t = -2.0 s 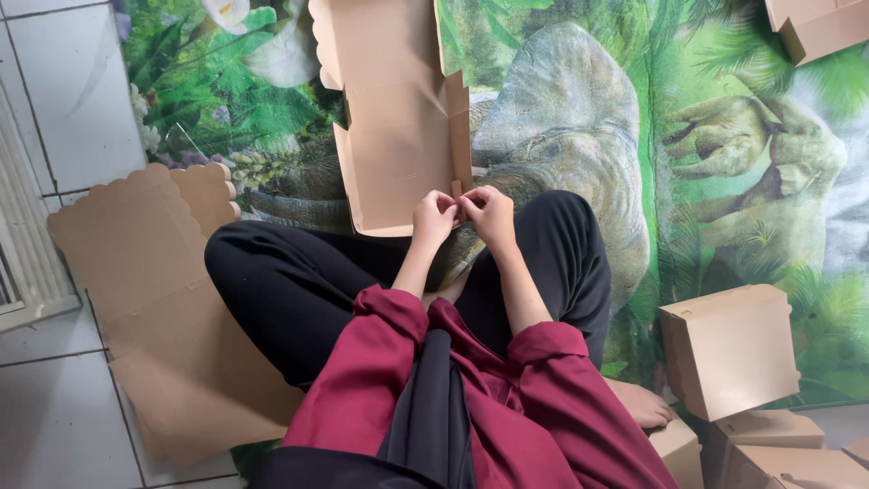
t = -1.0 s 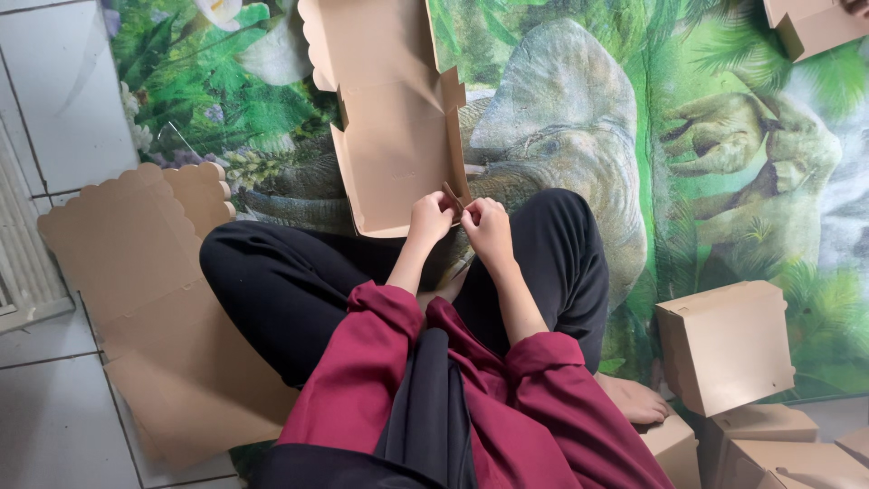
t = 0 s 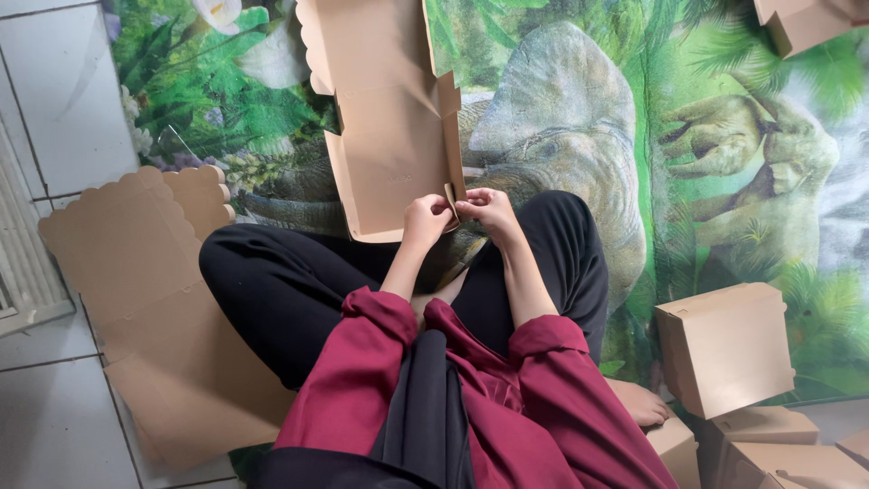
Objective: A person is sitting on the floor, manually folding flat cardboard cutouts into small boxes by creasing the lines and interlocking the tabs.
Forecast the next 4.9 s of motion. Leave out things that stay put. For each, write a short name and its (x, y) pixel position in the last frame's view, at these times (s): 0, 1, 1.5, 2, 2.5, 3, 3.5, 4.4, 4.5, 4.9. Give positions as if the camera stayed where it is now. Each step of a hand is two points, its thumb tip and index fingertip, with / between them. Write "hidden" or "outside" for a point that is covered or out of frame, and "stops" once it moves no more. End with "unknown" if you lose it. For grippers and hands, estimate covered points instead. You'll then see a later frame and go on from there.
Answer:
brown cardboard box with scalloped lid: (387, 105) (385, 105) (384, 105) (376, 106) (369, 106) (367, 107) (368, 106) (366, 125) (363, 138) (359, 139)
left hand: (450, 212)/(450, 204) (451, 212)/(450, 203) (455, 209)/(454, 202) (455, 206)/(454, 204) (454, 206)/(452, 198) (454, 205)/(453, 200) (381, 192)/(382, 185) (217, 276)/(213, 266) stops
right hand: (453, 205)/(461, 194) (452, 202)/(459, 196) (452, 203)/(466, 202) (458, 199)/(470, 204) (468, 212)/(476, 215) (464, 211)/(469, 205) (467, 209)/(469, 211) (449, 213)/(459, 229) (442, 217)/(465, 226) (474, 246)/(476, 245)

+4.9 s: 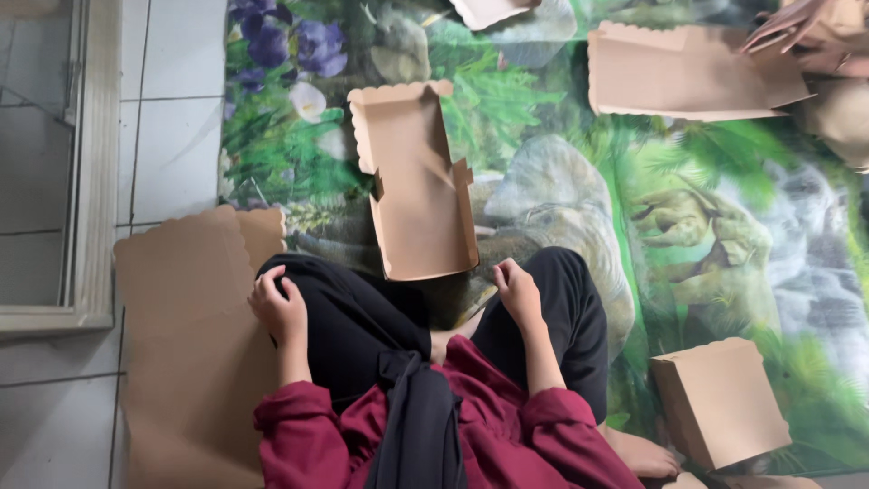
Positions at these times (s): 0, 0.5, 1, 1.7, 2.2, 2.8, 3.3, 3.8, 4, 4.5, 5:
brown cardboard box with scalloped lid: (413, 183) (416, 178) (426, 168) (421, 187) (420, 188) (422, 182) (433, 178) (437, 197) stops
left hand: (283, 282)/(283, 270) (303, 290)/(294, 273) (303, 286)/(294, 271) (303, 285)/(294, 269) (387, 275)/(381, 251) (428, 287)/(401, 247) (419, 267)/(393, 235) (378, 241)/(377, 233) (397, 224)/(390, 224) (389, 218)/(379, 218) (391, 224)/(381, 225)
right hand: (496, 271)/(497, 273) (391, 299)/(399, 262) (457, 270)/(443, 268) (406, 279)/(408, 260) (412, 208)/(410, 204) (390, 195)/(389, 195) (398, 207)/(399, 204) (390, 220)/(395, 221) (394, 220)/(397, 218) stops

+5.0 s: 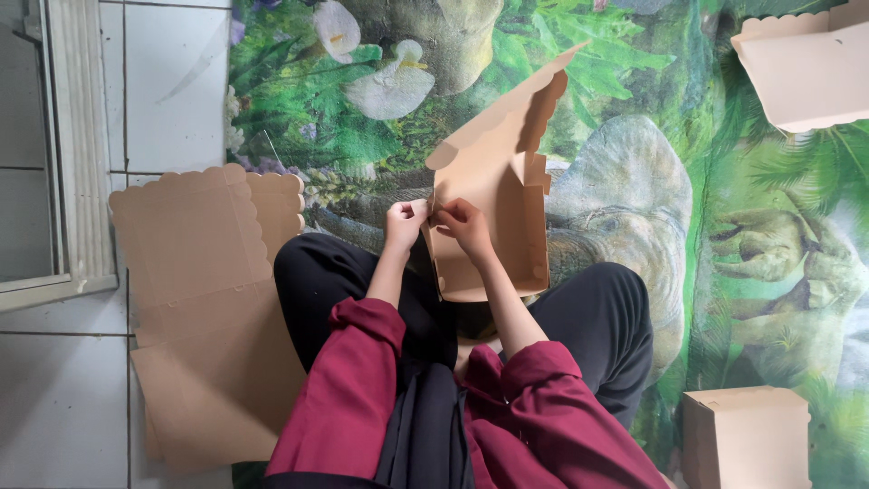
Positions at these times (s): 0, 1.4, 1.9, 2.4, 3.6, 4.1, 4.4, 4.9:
brown cardboard box with scalloped lid: (493, 185) (479, 186) (483, 197) (485, 202) (485, 200) (478, 197) stops
left hand: (428, 207)/(415, 203) (431, 227)/(420, 197) (431, 227)/(418, 200) (532, 221)/(519, 224) (526, 223)/(524, 218) (529, 210)/(513, 218) (528, 208)/(512, 211) (537, 218)/(514, 217)
right hand: (440, 214)/(440, 212) (531, 185)/(526, 182) (532, 230)/(535, 230) (530, 238)/(536, 239) (523, 238)/(543, 218) (532, 229)/(534, 229) stops

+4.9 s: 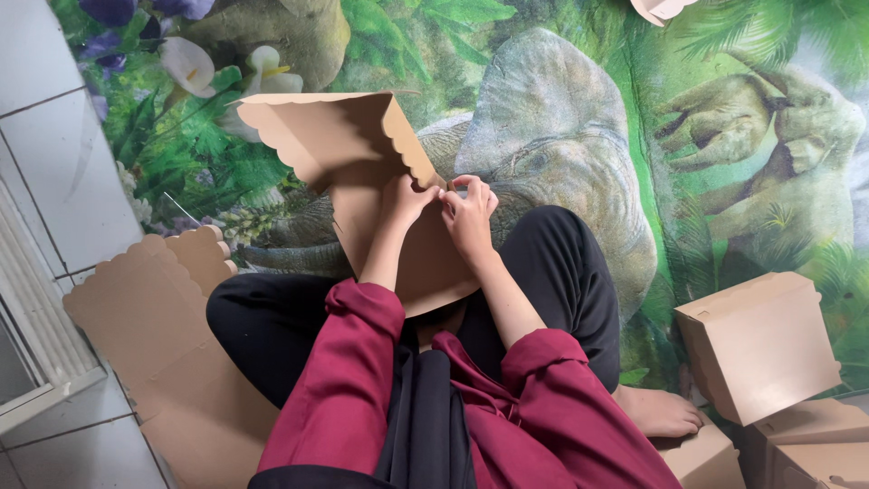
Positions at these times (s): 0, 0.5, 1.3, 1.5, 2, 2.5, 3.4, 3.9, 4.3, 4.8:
brown cardboard box with scalloped lid: (373, 190) (374, 197) (371, 198) (370, 199) (372, 204) (380, 176) (388, 164) (406, 188) (400, 190) (408, 189)
left hand: (443, 188)/(425, 192) (427, 194)/(424, 203) (432, 183)/(428, 192) (429, 196)/(423, 197) (437, 195)/(417, 187) (365, 224)/(338, 214) (354, 246)/(345, 238) (363, 232)/(355, 229) (364, 237)/(360, 234) (362, 238)/(362, 239)
right hand: (444, 204)/(444, 202) (437, 208)/(441, 207) (436, 205)/(440, 208) (437, 206)/(441, 207) (434, 207)/(437, 208) (451, 191)/(451, 186) (358, 195)/(354, 181) (365, 230)/(362, 220) (361, 232)/(360, 228) (379, 212)/(384, 212)

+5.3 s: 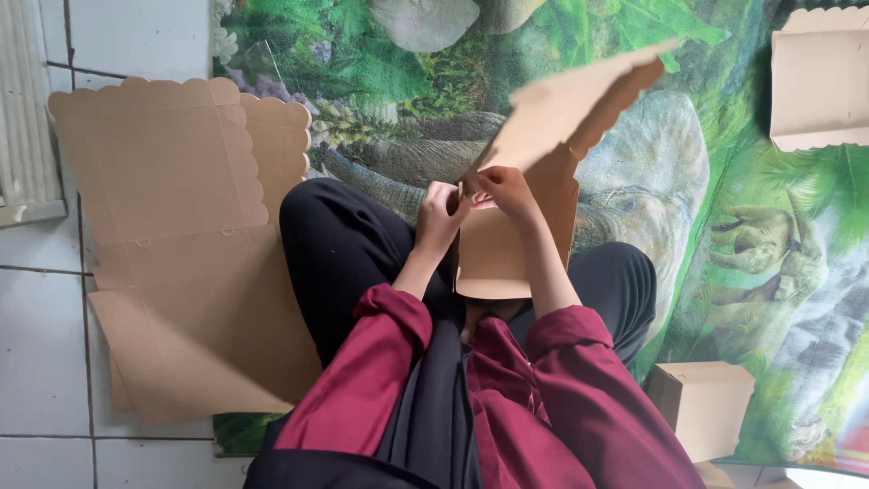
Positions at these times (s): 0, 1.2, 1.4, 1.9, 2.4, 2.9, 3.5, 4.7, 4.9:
brown cardboard box with scalloped lid: (535, 171) (512, 135) (512, 138) (515, 137) (516, 137) (513, 140) (532, 169) (531, 188) (532, 187)
left hand: (467, 202)/(460, 196) (441, 142)/(440, 141) (441, 143)/(440, 141) (442, 143)/(439, 142) (444, 145)/(440, 145) (474, 197)/(447, 188) (450, 188)/(447, 189) (457, 195)/(450, 197) (456, 195)/(451, 199)
right hand: (475, 179)/(473, 179) (452, 135)/(454, 131) (452, 135)/(455, 136) (452, 137)/(451, 134) (455, 136)/(455, 138) (431, 144)/(455, 131) (471, 188)/(480, 181) (465, 194)/(464, 193) (462, 200)/(466, 198)

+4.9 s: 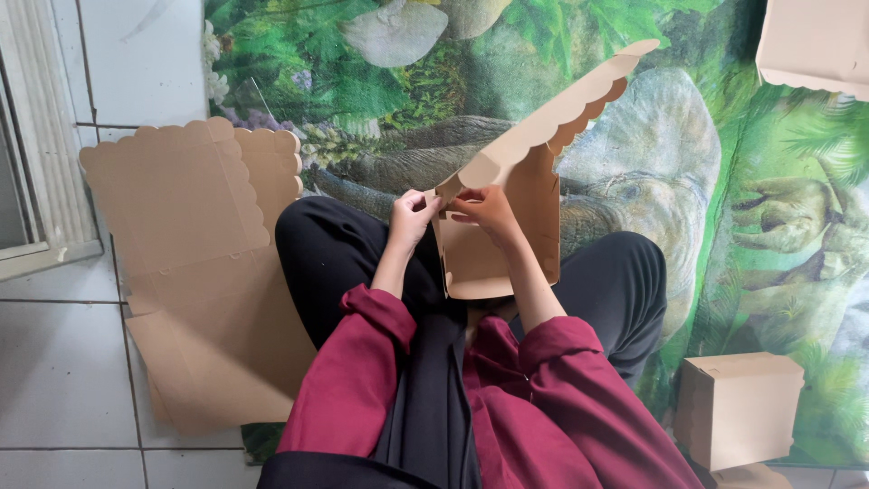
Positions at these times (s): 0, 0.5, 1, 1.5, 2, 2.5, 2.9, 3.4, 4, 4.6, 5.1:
brown cardboard box with scalloped lid: (516, 183) (516, 179) (501, 173) (514, 150) (519, 123) (504, 152) (502, 164) (514, 128) (510, 116) (499, 119) (501, 114)
left hand: (443, 199)/(438, 203) (442, 200)/(433, 204) (433, 198)/(422, 210) (443, 174)/(432, 179) (452, 141)/(442, 145) (436, 153)/(428, 155) (443, 145)/(429, 148) (448, 125)/(439, 127) (446, 133)/(435, 129) (438, 127)/(425, 135) (440, 121)/(430, 125)
right hand: (446, 203)/(451, 200) (446, 201)/(451, 199) (433, 204)/(436, 202) (448, 172)/(451, 172) (456, 137)/(460, 139) (454, 147)/(453, 148) (450, 148)/(447, 150) (448, 127)/(450, 127) (444, 128)/(446, 125) (441, 129)/(439, 128) (556, 174)/(583, 162)

